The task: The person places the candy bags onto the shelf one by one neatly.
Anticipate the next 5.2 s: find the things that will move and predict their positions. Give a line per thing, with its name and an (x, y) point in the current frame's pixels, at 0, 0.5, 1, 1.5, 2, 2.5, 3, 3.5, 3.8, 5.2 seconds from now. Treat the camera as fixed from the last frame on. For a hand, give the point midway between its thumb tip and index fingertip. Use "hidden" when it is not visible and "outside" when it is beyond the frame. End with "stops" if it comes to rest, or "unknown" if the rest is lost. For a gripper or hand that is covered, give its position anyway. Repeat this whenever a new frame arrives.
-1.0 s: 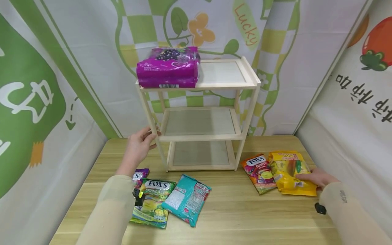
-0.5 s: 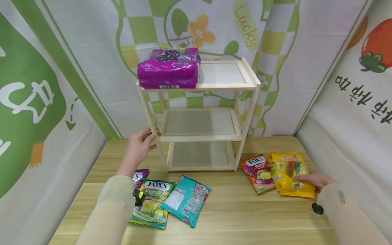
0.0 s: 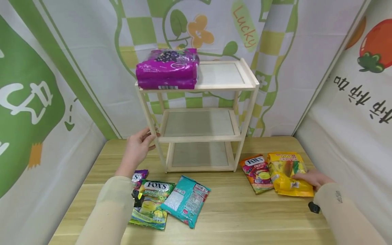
yellow mango candy bag: (290, 174) (290, 174) (291, 174) (291, 173) (291, 170) (289, 168) (289, 163) (289, 152) (290, 146) (289, 148)
right hand: (289, 174) (289, 175) (290, 175) (291, 175) (290, 170) (291, 163) (292, 157) (294, 146) (293, 141) (289, 141)

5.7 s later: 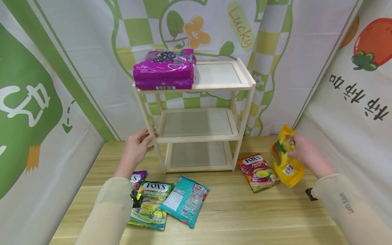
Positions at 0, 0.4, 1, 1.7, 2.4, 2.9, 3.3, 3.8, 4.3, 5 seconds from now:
yellow mango candy bag: (286, 157) (285, 164) (282, 159) (284, 169) (277, 178) (279, 176) (279, 176) (279, 176) (279, 176) (279, 173)
right hand: (283, 148) (281, 155) (272, 165) (255, 175) (259, 166) (276, 148) (285, 146) (291, 152) (287, 161) (283, 164)

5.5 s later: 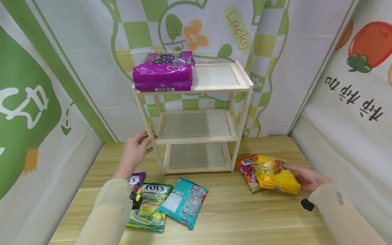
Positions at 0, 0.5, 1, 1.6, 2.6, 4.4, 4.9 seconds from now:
yellow mango candy bag: (276, 174) (280, 172) (286, 164) (286, 152) (288, 130) hidden (283, 82)
right hand: (278, 168) (284, 163) (291, 156) (292, 145) (295, 123) unknown

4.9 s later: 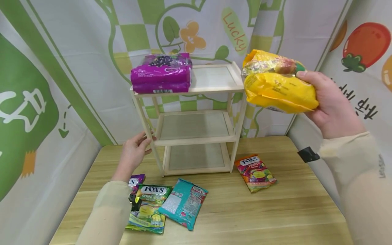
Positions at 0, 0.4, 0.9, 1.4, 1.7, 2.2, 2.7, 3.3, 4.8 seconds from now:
yellow mango candy bag: (279, 82) (265, 77) (247, 75) (235, 75) (229, 74) (223, 75) (223, 75) (225, 75) (219, 78)
right hand: (290, 74) (277, 68) (257, 64) (245, 62) (239, 62) (234, 63) (237, 58) (233, 70) (225, 84)

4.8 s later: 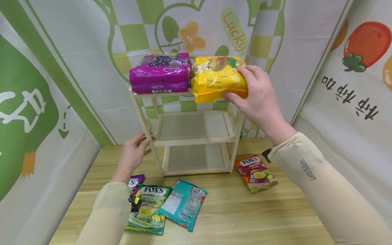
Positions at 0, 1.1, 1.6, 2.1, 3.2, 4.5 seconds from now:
right hand: (224, 84) (221, 73) stops

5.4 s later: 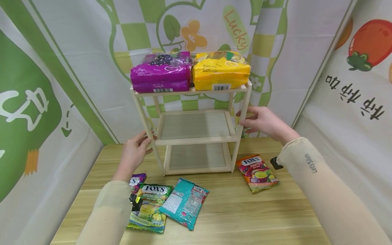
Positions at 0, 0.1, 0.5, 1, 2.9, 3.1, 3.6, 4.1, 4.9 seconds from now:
purple Fox's berries candy bag: (135, 184) (135, 184) (135, 184) (135, 184) (125, 193) (124, 193) (124, 193) (123, 192) (122, 190)
left hand: (149, 134) (149, 134) (148, 133) (140, 141) (115, 186) (112, 189) (113, 192) unknown

